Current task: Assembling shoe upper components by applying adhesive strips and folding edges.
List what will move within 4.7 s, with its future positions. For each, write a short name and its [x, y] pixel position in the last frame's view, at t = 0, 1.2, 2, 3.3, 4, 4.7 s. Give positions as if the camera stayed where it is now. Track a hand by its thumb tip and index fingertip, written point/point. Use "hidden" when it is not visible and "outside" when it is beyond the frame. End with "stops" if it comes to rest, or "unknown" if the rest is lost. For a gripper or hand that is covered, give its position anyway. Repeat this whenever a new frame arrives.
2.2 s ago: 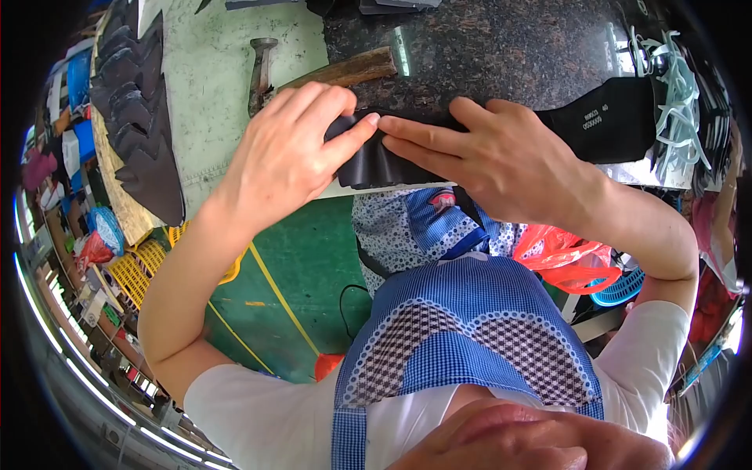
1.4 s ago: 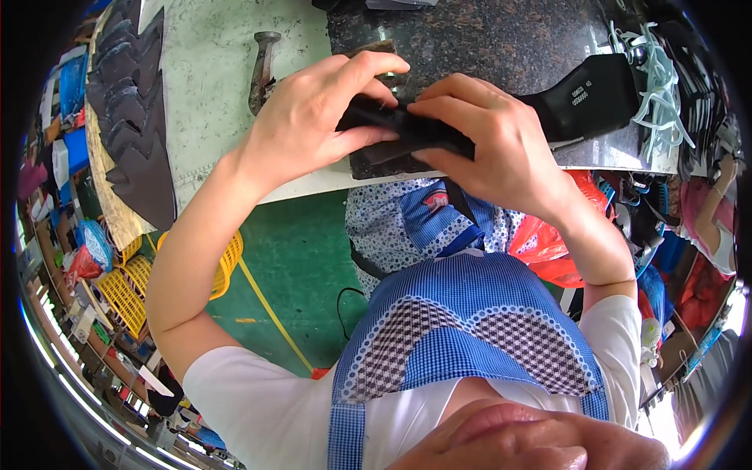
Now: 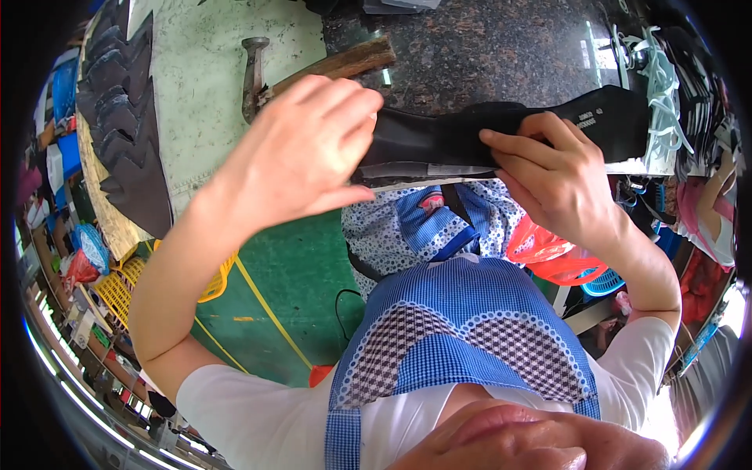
black leather shoe upper: [452, 137] [476, 117] [484, 121] [533, 82] [527, 122] [519, 133]
left hand: [358, 173]/[367, 123] [468, 166]/[480, 146] [482, 178]/[491, 150] [468, 36]/[458, 50] [523, 100]/[515, 109] [492, 11]/[463, 84]
right hand: [510, 170]/[503, 155] [539, 175]/[533, 138] [541, 170]/[530, 151] [576, 95]/[549, 91] [553, 141]/[523, 117] [551, 157]/[515, 124]

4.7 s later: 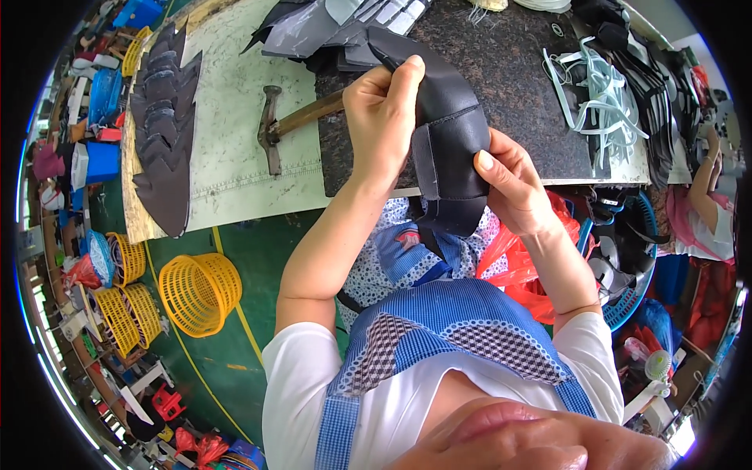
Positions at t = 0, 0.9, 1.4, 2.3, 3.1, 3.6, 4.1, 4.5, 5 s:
black leather shoe upper: [449, 141] [411, 235] [432, 229] stops
black shoe upper with grey lining: hidden outside [469, 100] [460, 126] [460, 126] [460, 126] [436, 130] [450, 141] [442, 138]
pale blue adhesive strip: hidden hidden [564, 96] [580, 90] [585, 43] [553, 17] [618, 111] [415, 189] [439, 168]
left hand: [417, 58]/[402, 109] outside [430, 112]/[423, 98] [562, 117]/[576, 74] [583, 37]/[571, 53] [579, 20]/[579, 32] [343, 152]/[356, 133] [397, 231]/[400, 196] [391, 211]/[409, 189]
right hand: [479, 155]/[453, 140] [434, 261]/[434, 237] [564, 127]/[574, 117] [589, 105]/[590, 95] [619, 53]/[609, 51] [618, 43]/[583, 32] [639, 104]/[606, 109] [429, 182]/[430, 187] [431, 169]/[457, 167]

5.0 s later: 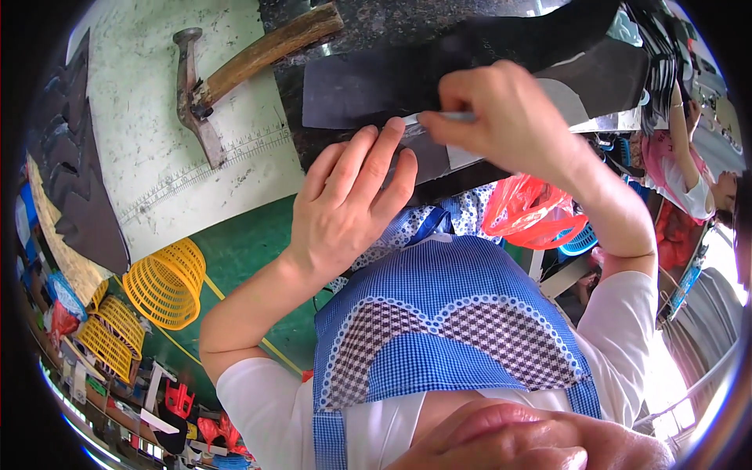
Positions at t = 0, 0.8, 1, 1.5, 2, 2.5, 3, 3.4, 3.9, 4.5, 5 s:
black shoe upper with grey lining: [452, 76] [469, 82] [463, 74] [458, 76] [444, 100] [462, 96] [459, 102] [421, 104] [447, 118] [436, 175] [429, 178]
pale blue adhesive strip: [452, 117] [468, 95] [464, 81] [407, 83] hidden hidden hidden hidden hidden hidden hidden
left hand: [386, 174]/[411, 145] [480, 134]/[496, 89] [463, 137]/[471, 99] [514, 133]/[520, 67] [499, 133]/[493, 125] [482, 127]/[482, 132] [413, 104]/[434, 86] [341, 105]/[369, 82] [311, 161]/[343, 107] [460, 47]/[457, 29] unknown
right hand: [438, 116]/[467, 111] [522, 70]/[532, 66] [541, 84]/[543, 82] [542, 100]/[555, 74] [545, 45]/[538, 66] [567, 115]/[561, 83] [491, 148]/[485, 112] [469, 118]/[446, 82] [490, 145]/[473, 126] [467, 213]/[469, 204] [551, 103]/[552, 82]

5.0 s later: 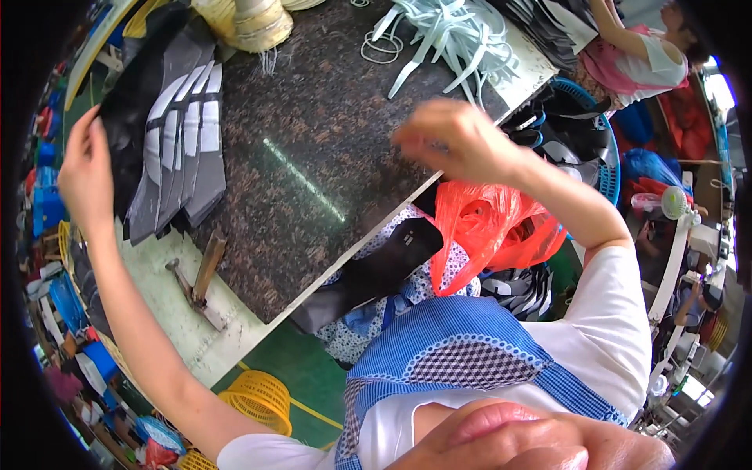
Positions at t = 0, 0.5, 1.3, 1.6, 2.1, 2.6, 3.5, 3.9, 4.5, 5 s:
black shoe upper with grey lining and tab: [141, 117] [300, 212] [302, 225] stops
pale blue adhesive strip: hidden hidden outside outside outside outside [498, 46] [471, 57] [434, 56] [434, 72]
bunch of pale blue strips: [456, 35] [456, 35] [456, 35] [456, 35] [456, 35] [456, 35] [456, 35] [456, 35] [456, 35] [474, 26]
left hand: [98, 123]/[95, 111] [318, 267]/[317, 255] outside [403, 4]/[381, 5] [412, 17]/[382, 17] [393, 13]/[371, 23] [481, 78]/[456, 58] [399, 14]/[400, 26] [368, 12]/[360, 9] [393, 27]/outside
right hand: [414, 156]/[400, 140] [439, 1]/outside outside outside outside [409, 6]/[390, 3] [503, 47]/[482, 44] [514, 59]/[491, 68] [478, 78]/[467, 66] outside

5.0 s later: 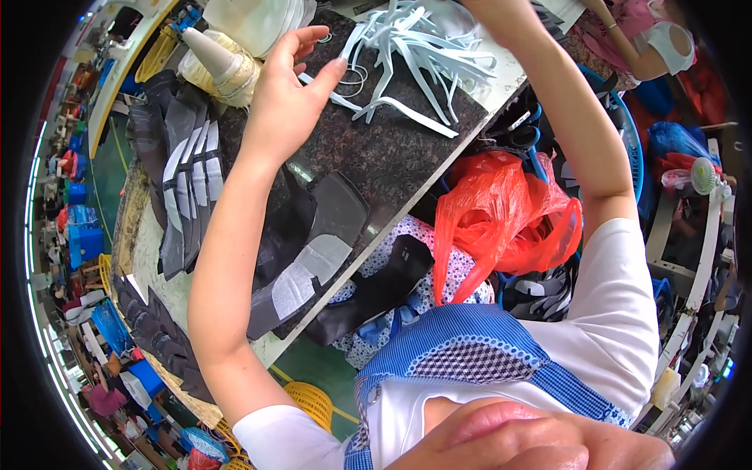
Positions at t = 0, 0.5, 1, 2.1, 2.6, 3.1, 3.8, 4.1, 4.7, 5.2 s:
black shoe upper with grey lining and tab: [296, 253] [296, 253] [296, 253] [296, 253] [296, 253] [296, 253] [296, 253] [296, 253] [339, 232] [343, 236]
pale blue adhesive strip: hidden hidden hidden hidden hidden hidden hidden [340, 159] [264, 256] [310, 293]
bunch of pale blue strips: [417, 41] [410, 47] [365, 54] [399, 35] [417, 40] [424, 56] [411, 59] [402, 78] stops
left hand: [345, 63]/[325, 33] [398, 73]/[376, 65] [346, 118]/[346, 118] [266, 57]/[276, 61] [384, 93]/[352, 61] [421, 1]/outside [367, 39]/[357, 15] [299, 62]/[345, 92] [324, 319]/[317, 306] [344, 318]/[329, 304]
right hand: outside outside [379, 28]/[374, 40] [406, 90]/[377, 72] outside outside outside [334, 137]/[319, 182] [281, 231]/[314, 218] [320, 286]/[330, 277]

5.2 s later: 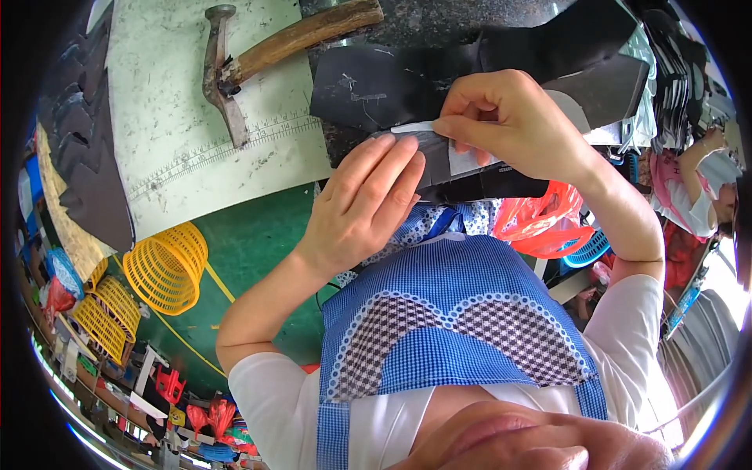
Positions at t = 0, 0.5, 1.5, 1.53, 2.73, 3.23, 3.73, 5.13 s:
black shoe upper with grey lining and tab: [458, 94] [457, 100] [431, 100] [431, 99] [478, 90] [466, 94] [412, 130] [449, 129]
pale blue adhesive strip: [423, 127] [476, 106] [463, 103] [464, 102] [510, 96] [517, 98] hidden hidden
left hand: [410, 185]/[423, 157] [420, 174]/[439, 124] [482, 141]/[490, 121] [485, 139]/[493, 121] [497, 88]/[517, 20] [497, 98]/[499, 79] [499, 160]/[499, 145] [441, 120]/[461, 109]
right hand: [444, 129]/[454, 129] [510, 100]/[520, 97] [540, 73]/[549, 77] [542, 68]/[556, 72] [570, 195]/[567, 183] [530, 147]/[554, 102] [560, 104]/[563, 92] [511, 167]/[504, 133]

